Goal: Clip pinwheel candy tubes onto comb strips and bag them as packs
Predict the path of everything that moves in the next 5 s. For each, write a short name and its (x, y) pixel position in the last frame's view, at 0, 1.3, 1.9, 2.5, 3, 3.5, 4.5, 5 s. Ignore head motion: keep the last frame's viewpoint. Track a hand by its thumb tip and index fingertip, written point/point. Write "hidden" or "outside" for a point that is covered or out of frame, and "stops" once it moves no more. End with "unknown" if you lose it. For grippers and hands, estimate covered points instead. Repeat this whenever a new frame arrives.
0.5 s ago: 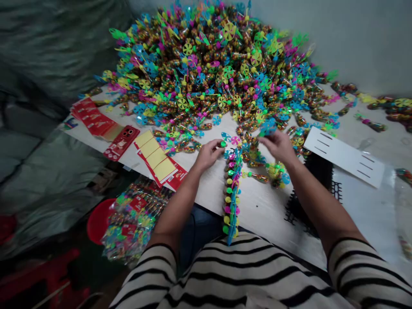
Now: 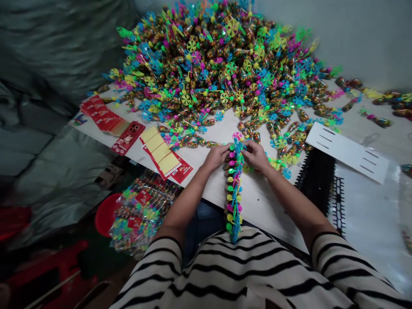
white slotted backing card: (347, 152) (376, 138) hidden hidden hidden hidden hidden hidden
clear plastic bag: (372, 219) (372, 219) (372, 219) (372, 219) (372, 219) (407, 231) (265, 167) (254, 152)
left hand: (229, 152)/(236, 145) (215, 169)/(218, 167) (227, 178)/(219, 163) (230, 180)/(217, 163) (231, 182)/(219, 165) (225, 177)/(219, 164) (255, 154)/(252, 152) (232, 141)/(228, 139)
right hand: (240, 151)/(240, 149) (377, 143)/(366, 145) (242, 179)/(243, 169) (250, 142)/(248, 134) (349, 200)/(351, 197) outside (273, 160)/(269, 156) (280, 155)/(278, 151)

